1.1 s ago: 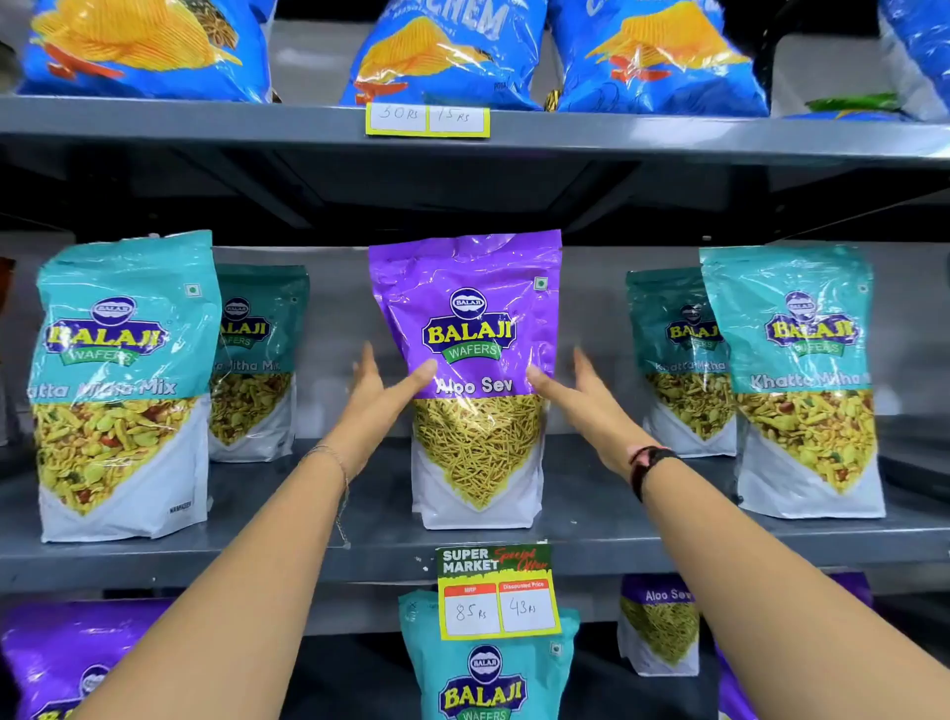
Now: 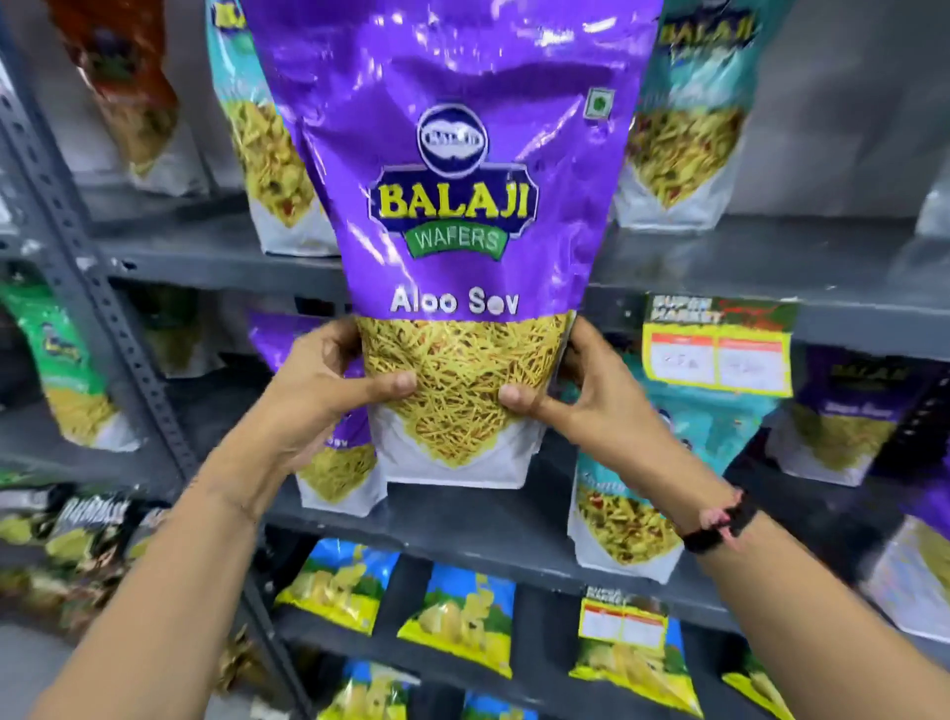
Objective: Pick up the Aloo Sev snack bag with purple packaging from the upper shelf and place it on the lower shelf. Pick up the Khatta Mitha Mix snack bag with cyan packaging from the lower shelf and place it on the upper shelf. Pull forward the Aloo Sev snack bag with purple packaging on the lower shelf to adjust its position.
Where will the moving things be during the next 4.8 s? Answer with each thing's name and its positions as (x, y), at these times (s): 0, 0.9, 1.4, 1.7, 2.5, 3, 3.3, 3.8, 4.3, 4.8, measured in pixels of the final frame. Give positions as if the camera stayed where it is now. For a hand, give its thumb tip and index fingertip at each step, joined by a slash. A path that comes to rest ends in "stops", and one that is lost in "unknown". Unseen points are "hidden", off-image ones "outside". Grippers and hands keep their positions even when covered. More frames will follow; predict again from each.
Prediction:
purple Aloo Sev snack bag: (453, 260) (478, 422) (509, 423) (509, 423) (509, 423) (509, 423) (509, 423) (509, 423) (481, 427) (615, 458)
cyan Khatta Mitha Mix snack bag: (661, 460) (661, 460) (661, 460) (642, 466) outside outside (732, 70) (694, 246) stops
left hand: (417, 398)/(410, 340) (469, 487)/(452, 453) (599, 522)/(566, 460) (606, 531)/(589, 478) (854, 244)/(728, 158) (701, 130)/(658, 104) (681, 174)/(640, 149) (478, 418)/(457, 377) (466, 501)/(457, 457) (582, 531)/(569, 491)
right hand: (490, 394)/(512, 323) (492, 488)/(520, 450) (659, 504)/(724, 477) (645, 542)/(666, 498) outside (802, 103)/(829, 75) (767, 156)/(793, 133) (603, 478)/(610, 453) (509, 504)/(524, 471) (633, 541)/(650, 507)

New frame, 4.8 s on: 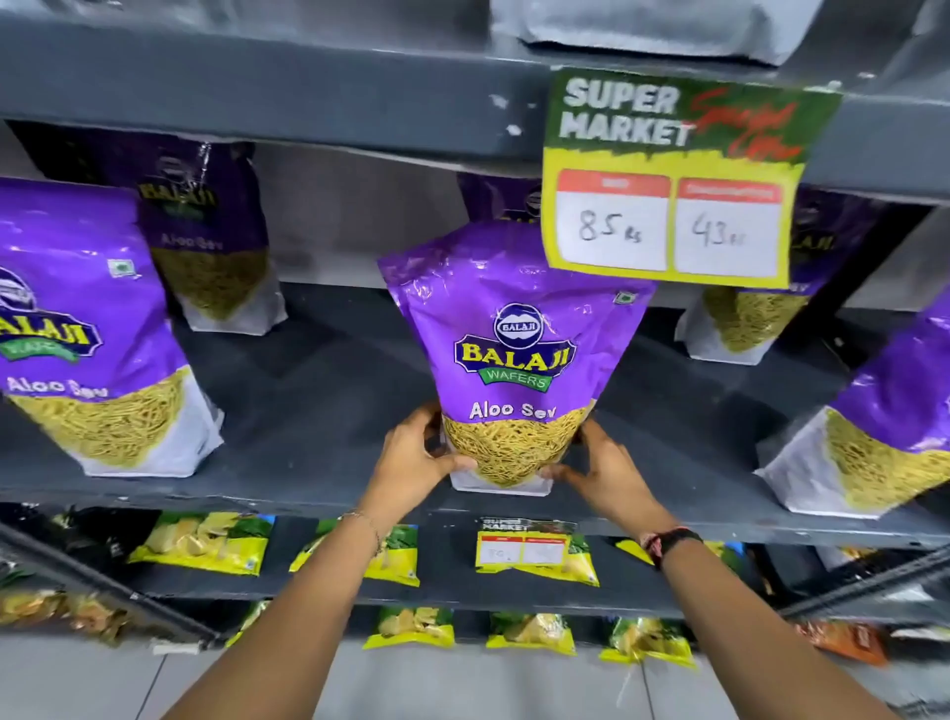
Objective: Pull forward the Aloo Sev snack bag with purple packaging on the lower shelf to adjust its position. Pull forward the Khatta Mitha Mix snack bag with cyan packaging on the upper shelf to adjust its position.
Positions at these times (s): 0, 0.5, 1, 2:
purple Aloo Sev snack bag: (512, 371) (536, 379) (535, 382) (572, 409)
cyan Khatta Mitha Mix snack bag: (653, 22) (653, 22) (653, 22) outside
left hand: (474, 462)/(458, 414) (500, 468)/(476, 419) (497, 472)/(472, 420) outside
right hand: (534, 466)/(554, 421) (560, 472)/(575, 423) (559, 475)/(573, 423) outside

